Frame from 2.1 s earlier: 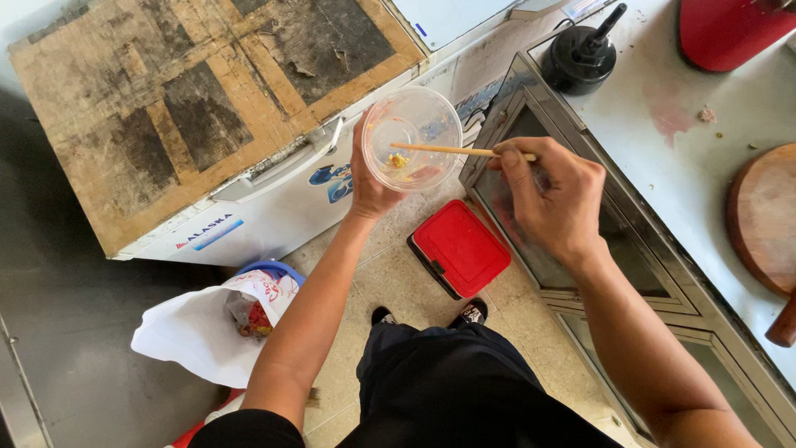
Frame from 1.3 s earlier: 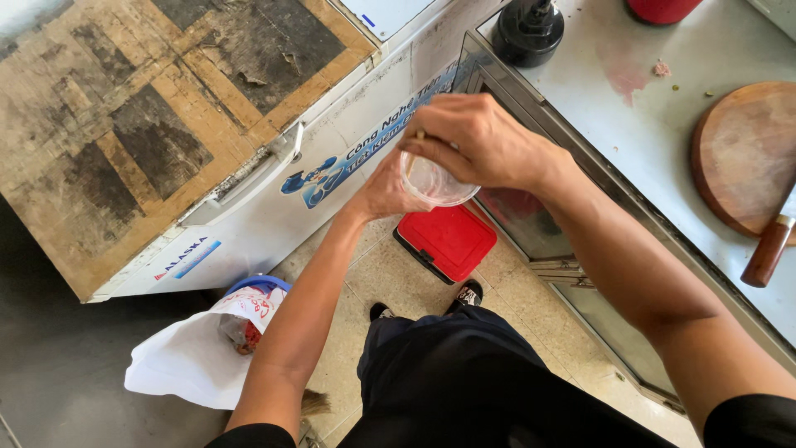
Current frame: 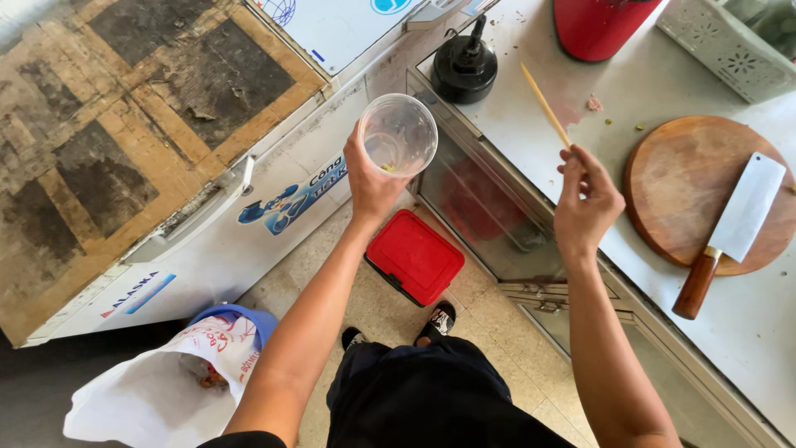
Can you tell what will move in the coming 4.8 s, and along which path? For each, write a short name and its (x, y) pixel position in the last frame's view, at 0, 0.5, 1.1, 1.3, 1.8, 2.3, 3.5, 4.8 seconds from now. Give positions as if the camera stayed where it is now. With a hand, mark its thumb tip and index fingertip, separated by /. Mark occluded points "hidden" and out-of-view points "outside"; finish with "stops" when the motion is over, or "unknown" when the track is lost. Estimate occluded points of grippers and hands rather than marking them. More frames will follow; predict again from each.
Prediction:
clear plastic cup with residue: (397, 137) (445, 151) (522, 213) (533, 233) (533, 235) (239, 297) (95, 389) (589, 22)
wooden chopstick: (549, 111) (581, 107) (581, 107) (581, 107) (581, 107) hidden hidden (637, 112)
left hand: (421, 162)/(364, 115) (468, 190)/(412, 136) (525, 258)/(501, 190) (530, 276)/(516, 210) (535, 281)/(517, 215) (320, 288)/(259, 256) (167, 404)/(117, 417) (573, 74)/(527, 17)
right hand: (573, 159)/(574, 145) (511, 170)/(511, 157) (604, 118)/(593, 108) (606, 159)/(599, 140) (542, 241)/(531, 228) (329, 239)/(309, 254) (160, 359)/(170, 322) (611, 159)/(617, 160)

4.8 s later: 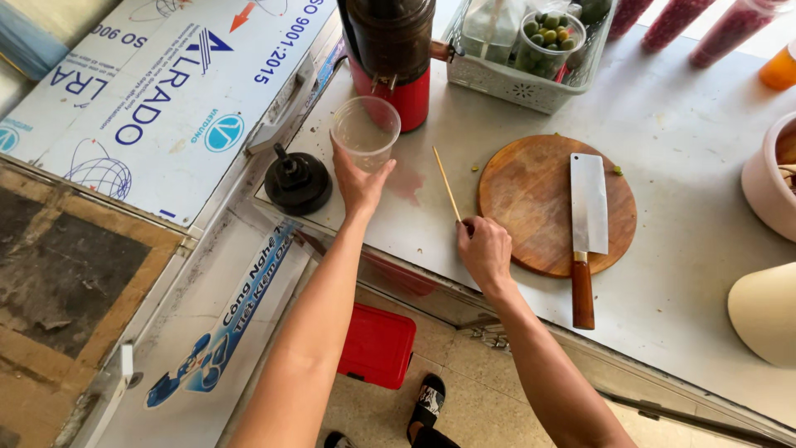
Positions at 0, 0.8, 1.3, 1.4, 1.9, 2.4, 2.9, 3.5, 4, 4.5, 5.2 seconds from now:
wooden chopstick: (448, 187) hidden hidden hidden hidden hidden (469, 202) stops
red cooler lid: (371, 345) (371, 345) (371, 340) (370, 336) (373, 301) (377, 306) (361, 329) (371, 320) stops
metal slotted spoon: hidden hidden hidden hidden (372, 339) (373, 347) (357, 369) outside outside outside outside
left hand: (393, 163)/(330, 133) (298, 348)/(291, 337) (329, 353)/(320, 348) (327, 351)/(318, 347) (333, 294)/(328, 283) (338, 300)/(328, 285) (315, 314)/(314, 305) (550, 344)/(562, 328) outside outside outside
right hand: (458, 223)/(466, 220) (376, 342)/(375, 354) (397, 362)/(410, 369) (405, 361)/(412, 371) (393, 352)/(398, 346) (388, 358)/(390, 357) (392, 401)/(394, 396) outside outside outside outside

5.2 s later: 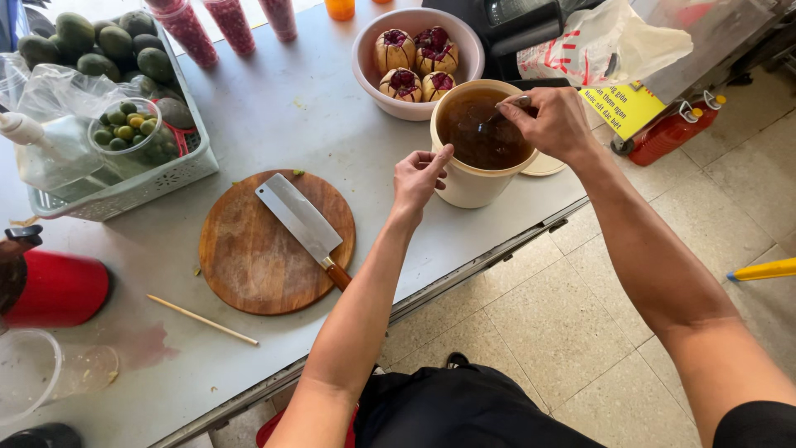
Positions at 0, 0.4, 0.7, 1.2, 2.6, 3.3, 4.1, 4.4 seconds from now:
metal slotted spoon: (502, 111) (512, 121) (519, 112) (524, 109) (524, 109) (528, 123) (520, 129) (557, 116)
right hand: (502, 106)/(505, 103) (511, 103)/(513, 114) (517, 93)/(522, 99) (524, 91)/(525, 104) (513, 104)/(516, 108) (523, 104)/(525, 114) (542, 137)/(539, 128) (575, 147)/(577, 134)

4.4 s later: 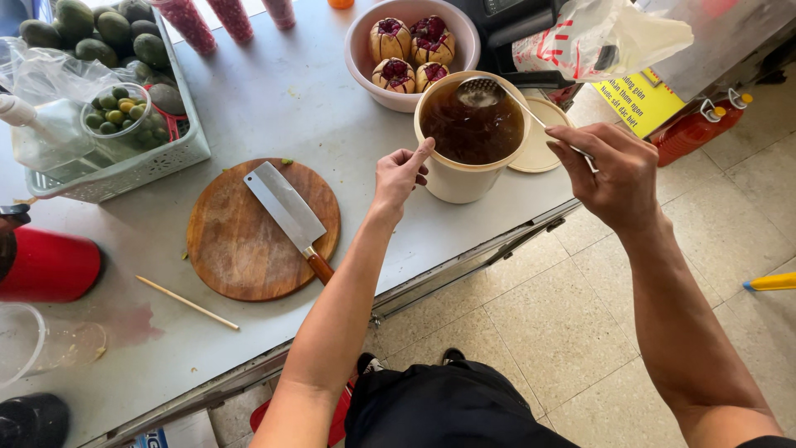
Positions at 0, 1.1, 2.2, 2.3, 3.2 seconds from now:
metal slotted spoon: (525, 109) (552, 73) (524, 100) (524, 101) (464, 70)
round wooden cutting board: (262, 229) (262, 229) (257, 230) (260, 231) (173, 273)
cleaver with wooden handle: (295, 221) (295, 221) (287, 218) (292, 220) (210, 263)
left hand: (431, 143)/(421, 167) (428, 143)/(425, 164) (342, 213)/(329, 190) (341, 217)/(325, 199) (265, 268)/(262, 231)
right hand: (550, 143)/(552, 130) (607, 137)/(605, 125) (596, 153)/(584, 142) (595, 163)/(579, 151) (553, 175)/(533, 170)

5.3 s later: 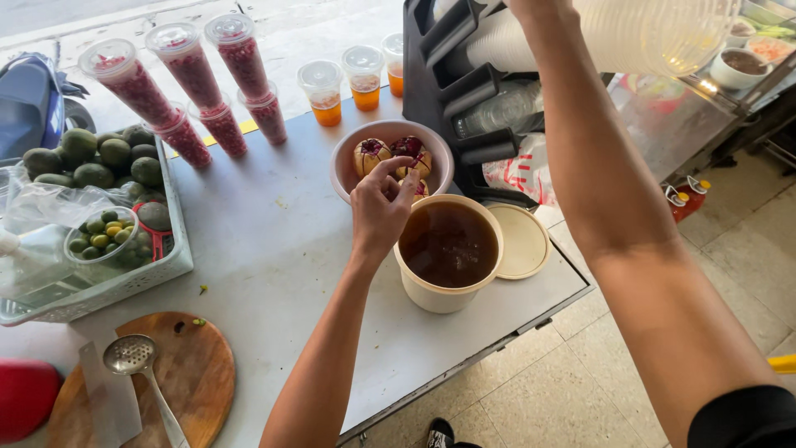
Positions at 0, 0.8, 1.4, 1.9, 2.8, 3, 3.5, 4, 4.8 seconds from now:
stack of clear plastic cups: hidden hidden (306, 223) (314, 261) (312, 242) (315, 263) (322, 258) (349, 242) (341, 283)
clear plastic cup: hidden hidden (269, 271) (216, 250) stops
clear plastic cup: hidden hidden hidden hidden hidden hidden (305, 294) (289, 229) (291, 233)
left hand: (414, 175)/(410, 162) (339, 204)/(307, 166) (295, 295)/(239, 254) (256, 268)/(175, 263) (271, 328)/(209, 321) (275, 339)/(202, 338) (350, 300)/(296, 275) (329, 247)/(271, 241) (364, 323)/(309, 287)

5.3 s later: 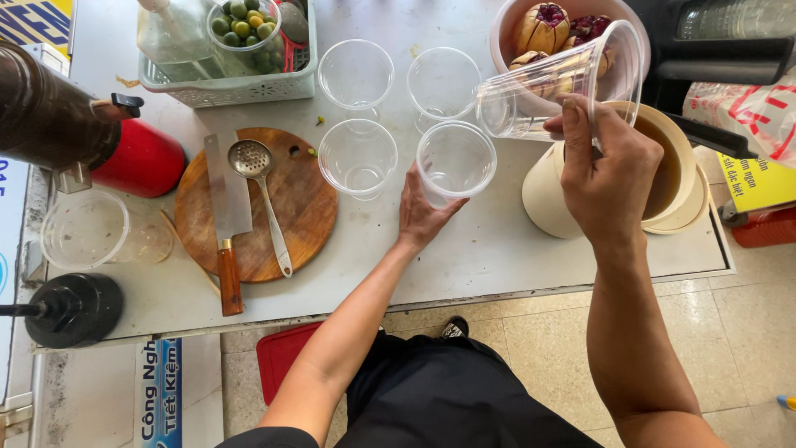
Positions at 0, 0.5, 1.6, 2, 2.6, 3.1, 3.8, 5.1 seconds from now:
stack of clear plastic cups: (562, 90) (521, 134) (496, 147) (496, 147) (496, 147) hidden hidden hidden
clear plastic cup: hidden hidden (451, 190) (428, 207) (428, 207) hidden hidden hidden
clear plastic cup: (453, 164) (443, 213) (406, 258) (252, 194) (271, 188) hidden hidden hidden
left hand: (468, 199)/(425, 154) (447, 250)/(418, 195) (409, 306)/(383, 231) (304, 218)/(234, 199) (257, 264)/(166, 231) outside outside outside
right hand: (566, 104)/(559, 101) (496, 156)/(497, 150) (482, 195)/(476, 183) (431, 248)/(423, 242) (544, 243)/(559, 209) outside outside outside

